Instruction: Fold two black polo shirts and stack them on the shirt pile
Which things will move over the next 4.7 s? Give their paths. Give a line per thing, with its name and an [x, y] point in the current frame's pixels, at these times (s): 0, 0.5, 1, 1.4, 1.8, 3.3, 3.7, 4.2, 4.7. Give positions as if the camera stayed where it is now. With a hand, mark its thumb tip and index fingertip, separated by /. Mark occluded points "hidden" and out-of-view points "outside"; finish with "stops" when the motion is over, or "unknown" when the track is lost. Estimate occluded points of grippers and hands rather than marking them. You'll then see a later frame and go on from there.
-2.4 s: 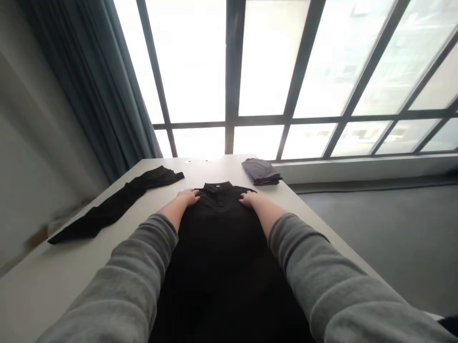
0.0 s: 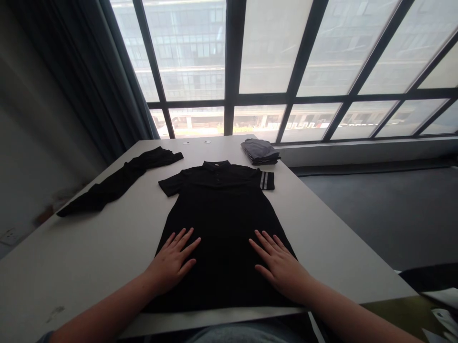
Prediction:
left hand: [194, 259]/[201, 239] [192, 269]/[201, 247] [176, 184]/[173, 182] [169, 186]/[164, 184] stops

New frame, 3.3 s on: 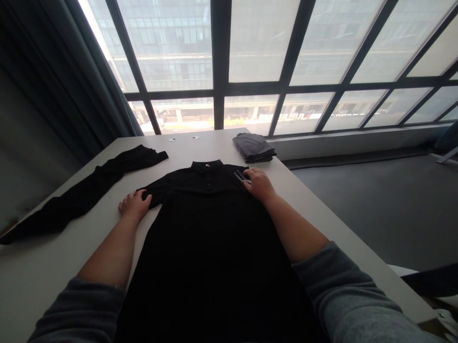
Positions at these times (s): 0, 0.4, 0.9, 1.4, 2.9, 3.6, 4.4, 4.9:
left hand: [150, 194]/[144, 190] [150, 194]/[145, 191] [150, 194]/[145, 190] [150, 194]/[145, 191] [150, 196]/[142, 183] [160, 180]/[158, 170] [187, 187]/[180, 185] [192, 180]/[181, 175]
right hand: [245, 182]/[243, 176] [241, 190]/[245, 184] [241, 187]/[239, 184] [239, 188]/[243, 180] [247, 185]/[252, 173] [257, 221]/[250, 205] [256, 226]/[248, 213] [251, 199]/[246, 193]

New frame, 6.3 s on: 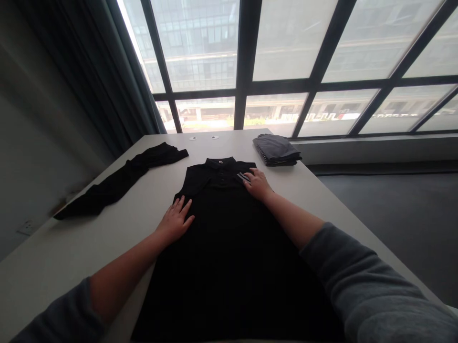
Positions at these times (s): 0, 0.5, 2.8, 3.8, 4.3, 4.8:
black polo shirt with white-striped sleeve: [223, 227] [223, 227] [213, 240] [234, 234] [220, 228] [228, 225]
left hand: [193, 217]/[190, 201] [171, 294]/[177, 260] [131, 334]/[134, 309] [190, 303]/[202, 280] [190, 311]/[196, 283] [200, 293]/[203, 266]
right hand: [245, 180]/[245, 175] [258, 293]/[245, 259] [174, 189]/[179, 186] [202, 184]/[204, 180] unknown

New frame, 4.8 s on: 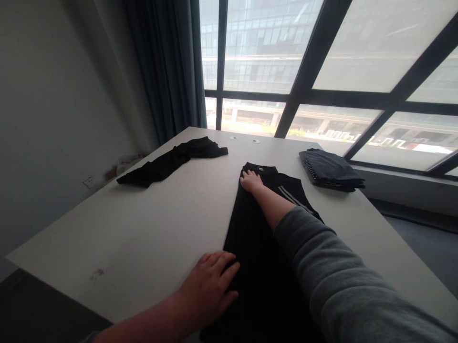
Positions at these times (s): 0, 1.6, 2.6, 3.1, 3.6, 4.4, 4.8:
black polo shirt with white-striped sleeve: [263, 235] [274, 245] [280, 242] [269, 239] [260, 235] [257, 228] [259, 229]
left hand: [235, 295]/[240, 269] [229, 291]/[242, 265] outside outside [267, 324]/[270, 327] [258, 326]/[262, 329] [255, 276]/[265, 260]
right hand: [241, 177]/[243, 172] [275, 232]/[266, 216] unknown

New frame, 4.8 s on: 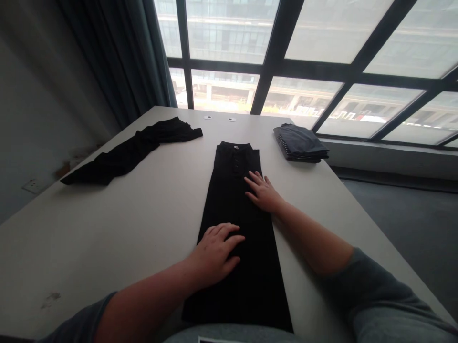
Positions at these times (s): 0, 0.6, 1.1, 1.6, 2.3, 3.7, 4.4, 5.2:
black polo shirt with white-striped sleeve: [238, 210] [238, 210] [238, 218] [243, 230] [242, 204] [241, 206] stops
left hand: [236, 258]/[244, 241] [207, 317]/[229, 279] [193, 306]/[207, 305] [202, 335]/[213, 335] [214, 216]/[214, 211] [219, 203]/[220, 193] [222, 181]/[220, 172] [222, 160]/[220, 157]
right hand: [246, 191]/[243, 177] outside/[241, 296] [296, 324]/[270, 309] [304, 341]/[290, 330] [277, 220]/[271, 215] [264, 229]/[260, 212] [263, 197]/[262, 185] [254, 165]/[254, 160]

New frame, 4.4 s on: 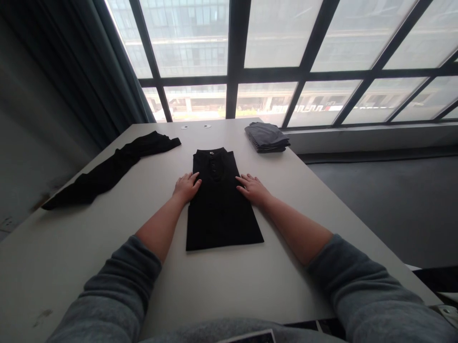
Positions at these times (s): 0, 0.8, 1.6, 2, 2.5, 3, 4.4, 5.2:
black polo shirt with white-striped sleeve: [220, 198] [219, 200] [220, 197] [219, 199] [220, 194] [221, 203] [221, 207] [222, 208]
left hand: [200, 180]/[198, 174] [199, 162]/[198, 160] [201, 148]/[199, 146] [202, 148]/[203, 149] [200, 156]/[198, 151] [194, 179]/[202, 177] [198, 166]/[197, 168] [212, 176]/[213, 168]
right hand: [237, 188]/[236, 178] [228, 162]/[228, 158] [231, 149]/[230, 145] [231, 146]/[229, 148] [232, 156]/[232, 151] [241, 173]/[234, 173] [235, 167]/[235, 163] [223, 176]/[225, 164]

